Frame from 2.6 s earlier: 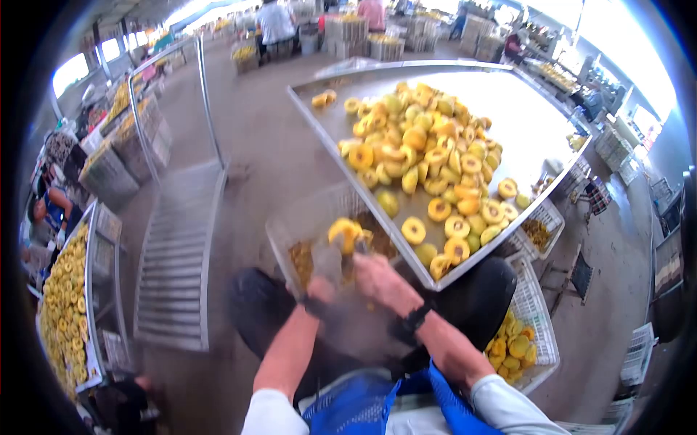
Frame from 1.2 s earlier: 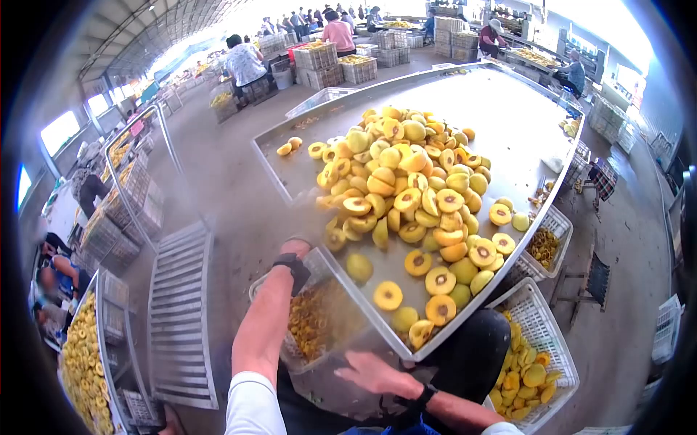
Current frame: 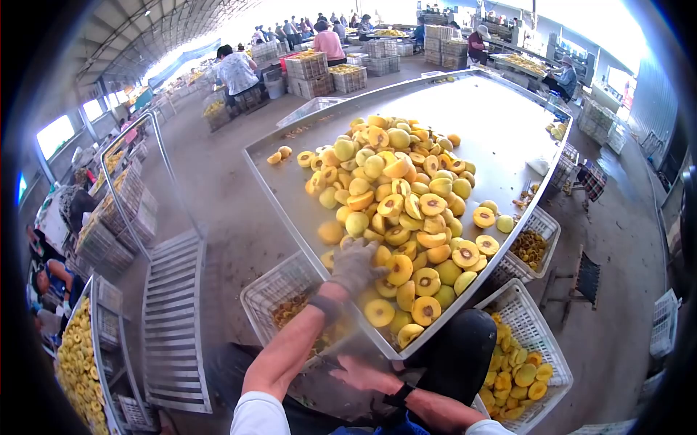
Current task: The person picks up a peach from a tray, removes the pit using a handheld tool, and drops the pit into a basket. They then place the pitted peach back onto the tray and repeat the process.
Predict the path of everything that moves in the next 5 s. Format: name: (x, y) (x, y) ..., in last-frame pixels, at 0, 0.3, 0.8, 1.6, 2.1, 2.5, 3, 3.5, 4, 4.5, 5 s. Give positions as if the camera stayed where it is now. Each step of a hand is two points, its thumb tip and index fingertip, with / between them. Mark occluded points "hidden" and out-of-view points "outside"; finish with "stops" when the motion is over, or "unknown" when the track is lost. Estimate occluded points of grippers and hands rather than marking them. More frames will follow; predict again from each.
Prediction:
black-handled pitting tool: hidden hidden hidden (347, 308) (321, 319) (319, 332) (326, 338) (320, 340) (328, 328) hidden hidden
yellow peach half: hidden hidden (368, 292) (313, 317) (300, 326) (298, 324) (308, 324) (311, 327) (291, 320) (498, 364) hidden
left hand: (384, 268)/(376, 239) (389, 281)/(385, 252) (374, 273)/(368, 263) (323, 328)/(310, 304) (306, 327)/(297, 304) (303, 323)/(292, 304) (311, 323)/(302, 307) (312, 325)/(313, 311) (287, 312)/(286, 301) (395, 292)/(389, 268) (366, 299)/(360, 273)
right hand: (331, 372)/(339, 366) (330, 370)/(337, 362) (335, 368)/(343, 365) (337, 313)/(338, 318) (310, 327)/(318, 326) (317, 342)/(330, 340) (329, 347)/(336, 344) (320, 349)/(329, 354) (323, 333)/(328, 341) (340, 354)/(338, 360) (337, 354)/(337, 356)

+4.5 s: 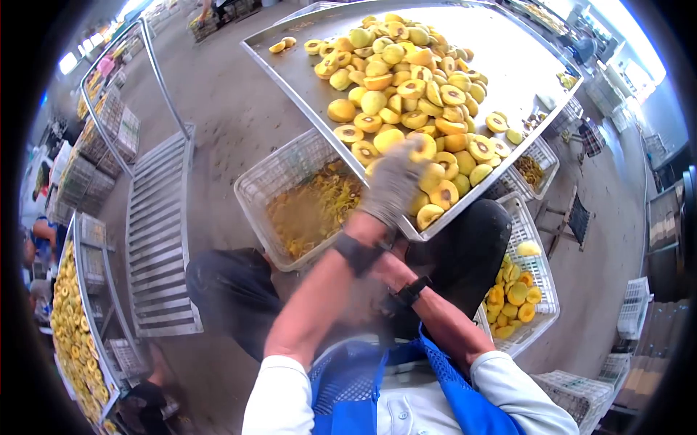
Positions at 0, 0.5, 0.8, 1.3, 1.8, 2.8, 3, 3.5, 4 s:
black-handled pitting tool: hidden hidden hidden (367, 206) (350, 206) (344, 219) (337, 218) (338, 209) (349, 234)
yellow peach half: (386, 167) (391, 166) (395, 170) (316, 183) (320, 198) (330, 201) (326, 204) (294, 200) (538, 263)
left hand: (427, 161)/(422, 135) (388, 172)/(384, 144) (393, 172)/(387, 150) (317, 176)/(319, 165) (327, 191)/(315, 170) (335, 198)/(331, 181) (326, 198)/(328, 183) (291, 194)/(287, 181) (451, 192)/(438, 157)
right hand: (352, 238)/(349, 246) (348, 239)/(347, 242) (356, 231)/(360, 238) (358, 216)/(364, 223) (344, 216)/(362, 219) (340, 230)/(352, 231) (335, 229)/(344, 237) (333, 216)/(343, 224) (343, 240)/(342, 247)

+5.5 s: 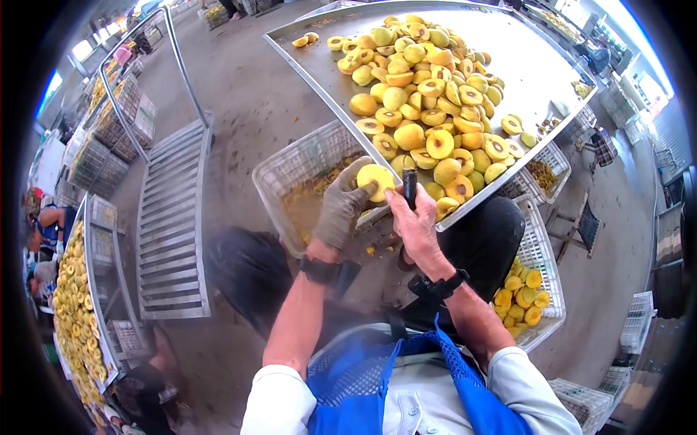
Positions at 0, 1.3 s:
black-handled pitting tool: (409, 185) (394, 188)
yellow peach half: (375, 182) (368, 204)
left hand: (373, 179)/(370, 158) (370, 206)/(363, 172)

